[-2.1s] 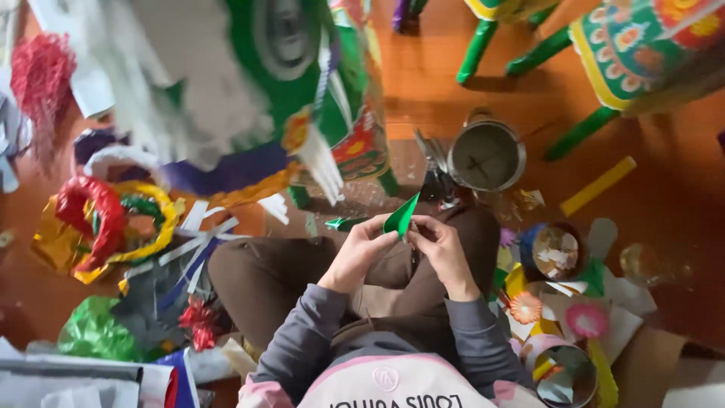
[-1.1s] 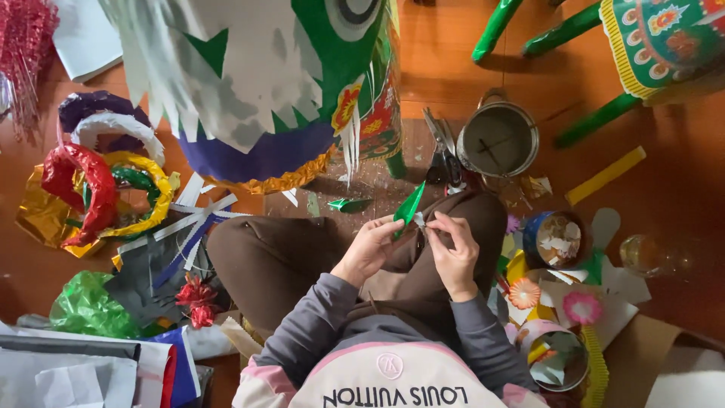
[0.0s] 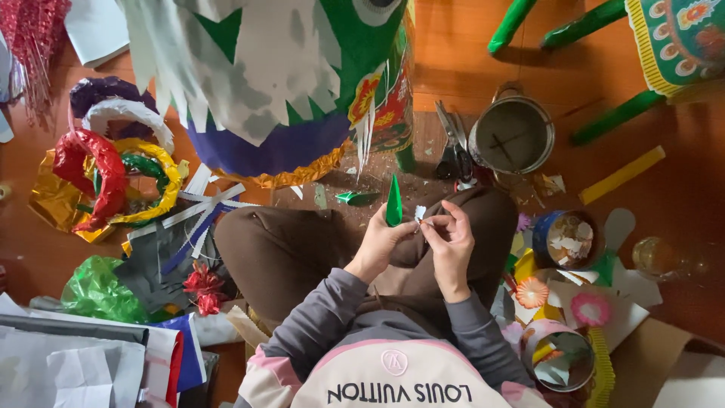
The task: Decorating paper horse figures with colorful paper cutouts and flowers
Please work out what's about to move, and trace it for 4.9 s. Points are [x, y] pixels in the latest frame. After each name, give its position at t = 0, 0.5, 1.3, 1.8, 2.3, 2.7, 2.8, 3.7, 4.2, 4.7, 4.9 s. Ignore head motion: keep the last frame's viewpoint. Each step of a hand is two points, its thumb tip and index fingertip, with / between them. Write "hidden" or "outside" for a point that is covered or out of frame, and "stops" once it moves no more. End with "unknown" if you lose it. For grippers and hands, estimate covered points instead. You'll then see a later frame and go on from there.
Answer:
green foil paper cone: [393, 203] [392, 203] [401, 206] [403, 209] [400, 207] [403, 218] [402, 221] stops
small tape scrap with foil backing: [419, 213] [415, 213] [427, 220] [427, 220] [421, 221] [425, 223] [432, 221] hidden hidden hidden hidden
left hand: [417, 225]/[406, 211] [413, 224]/[403, 213] [424, 230]/[413, 215] [425, 234]/[415, 217] [410, 223]/[414, 216] [412, 234]/[413, 220] [412, 241]/[410, 222] [411, 233]/[413, 225] [405, 229]/[408, 226] [404, 232]/[406, 229] [399, 234]/[402, 229]
right hand: [424, 224]/[443, 202] [478, 228]/[501, 217] [488, 230]/[491, 228] [434, 239]/[426, 228] [430, 238]/[423, 226] [435, 229]/[437, 218] [443, 226]/[447, 213] [418, 222]/[422, 203] [415, 226]/[418, 207] [408, 226]/[410, 224] [405, 225]/[410, 223]

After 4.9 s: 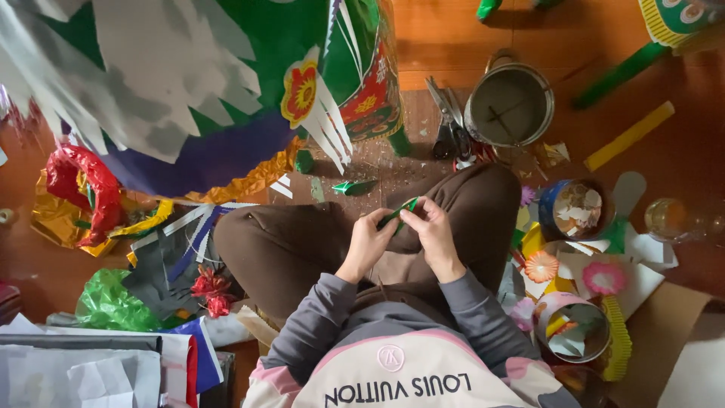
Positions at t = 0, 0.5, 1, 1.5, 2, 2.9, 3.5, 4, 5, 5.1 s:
green foil paper cone: [399, 212] [393, 203] [403, 197] stops
green foil paper cone: [353, 186] [353, 186] [370, 182] [388, 177] [385, 205] [419, 244] [419, 206] [419, 194] [405, 208] [408, 207]
left hand: [395, 222]/[399, 216] [381, 214]/[390, 203] [354, 201]/[350, 187] [378, 184]/[376, 184] [369, 211]/[370, 208] [391, 250]/[395, 256] [403, 218]/[404, 224] [399, 203]/[399, 206] [393, 223]/[396, 223] [392, 220]/[397, 220]
right hand: [401, 212]/[405, 209] [412, 194]/[411, 187] [461, 120]/[475, 108] [429, 162]/[433, 141] [426, 201]/[418, 189] [435, 247]/[438, 247] [469, 124]/[480, 108] [454, 172]/[446, 152] [568, 158]/[567, 157] [567, 157]/[558, 152]

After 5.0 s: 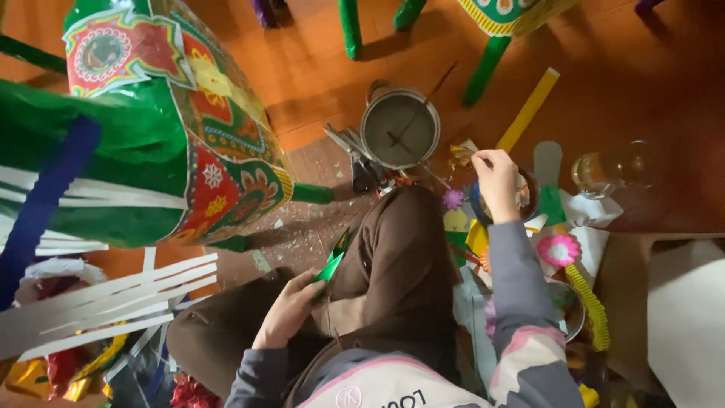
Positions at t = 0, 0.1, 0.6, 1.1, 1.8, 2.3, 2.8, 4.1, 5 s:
green foil paper cone: [328, 270] [331, 267] [321, 270] [326, 268] [326, 269] [332, 267] [326, 271] [317, 260] [309, 287]
small tape scrap with foil backing: hidden hidden hidden [463, 146] [464, 145] [464, 145] [462, 154] [330, 262] [334, 284]
left hand: [327, 284]/[331, 282] [326, 282]/[331, 279] [315, 282]/[321, 281] [321, 282]/[327, 277] [324, 281]/[330, 278] [328, 282]/[329, 283] [325, 284]/[332, 283] [320, 274]/[336, 266] [315, 289]/[332, 284]
right hand: [470, 163]/[469, 162] [476, 157]/[467, 156] [477, 158]/[465, 146] [477, 146]/[478, 145] [459, 144]/[465, 141] [475, 143]/[474, 139] [468, 165]/[471, 149] [476, 152]/[476, 148] [348, 281]/[326, 258]

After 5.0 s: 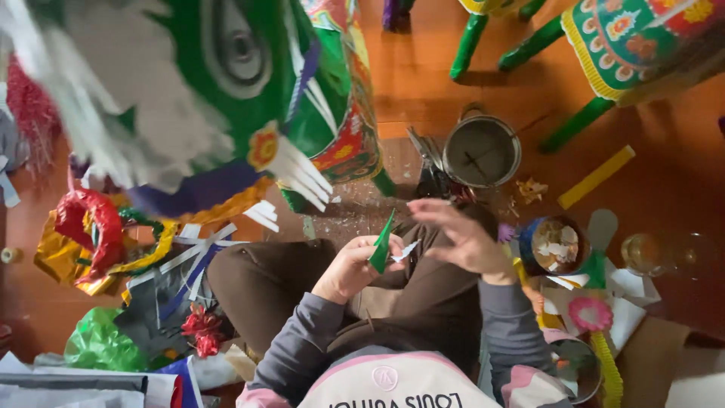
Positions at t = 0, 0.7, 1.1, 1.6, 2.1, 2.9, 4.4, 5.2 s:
green foil paper cone: [382, 246] [354, 231] [352, 226] [355, 231] [364, 232] [396, 226] [332, 229] [323, 235]
thin wooden glue stick: [487, 177] [487, 177] hidden hidden hidden hidden [397, 256] [394, 258]
left hand: [389, 248]/[401, 251] [348, 244]/[352, 231] [342, 246]/[347, 233] [346, 242]/[348, 239] [358, 243]/[360, 243] [384, 249]/[403, 244] [343, 242]/[348, 240] [328, 244]/[332, 245]
right hand: [426, 249]/[419, 220] [354, 241]/[362, 222] [347, 234]/[357, 190] [349, 238]/[359, 189] [367, 231]/[374, 195] [407, 211]/[410, 194] [428, 277]/[419, 265] [423, 274]/[412, 269]

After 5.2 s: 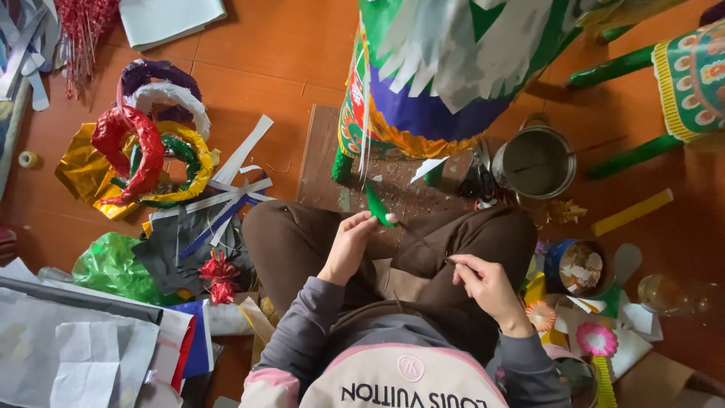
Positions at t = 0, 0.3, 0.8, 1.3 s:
thin wooden glue stick: [428, 246] [431, 243] [531, 188] [515, 174]
right hand: [461, 267]/[450, 259] [455, 259]/[448, 250] [540, 210]/[539, 205] [530, 197]/[526, 198]

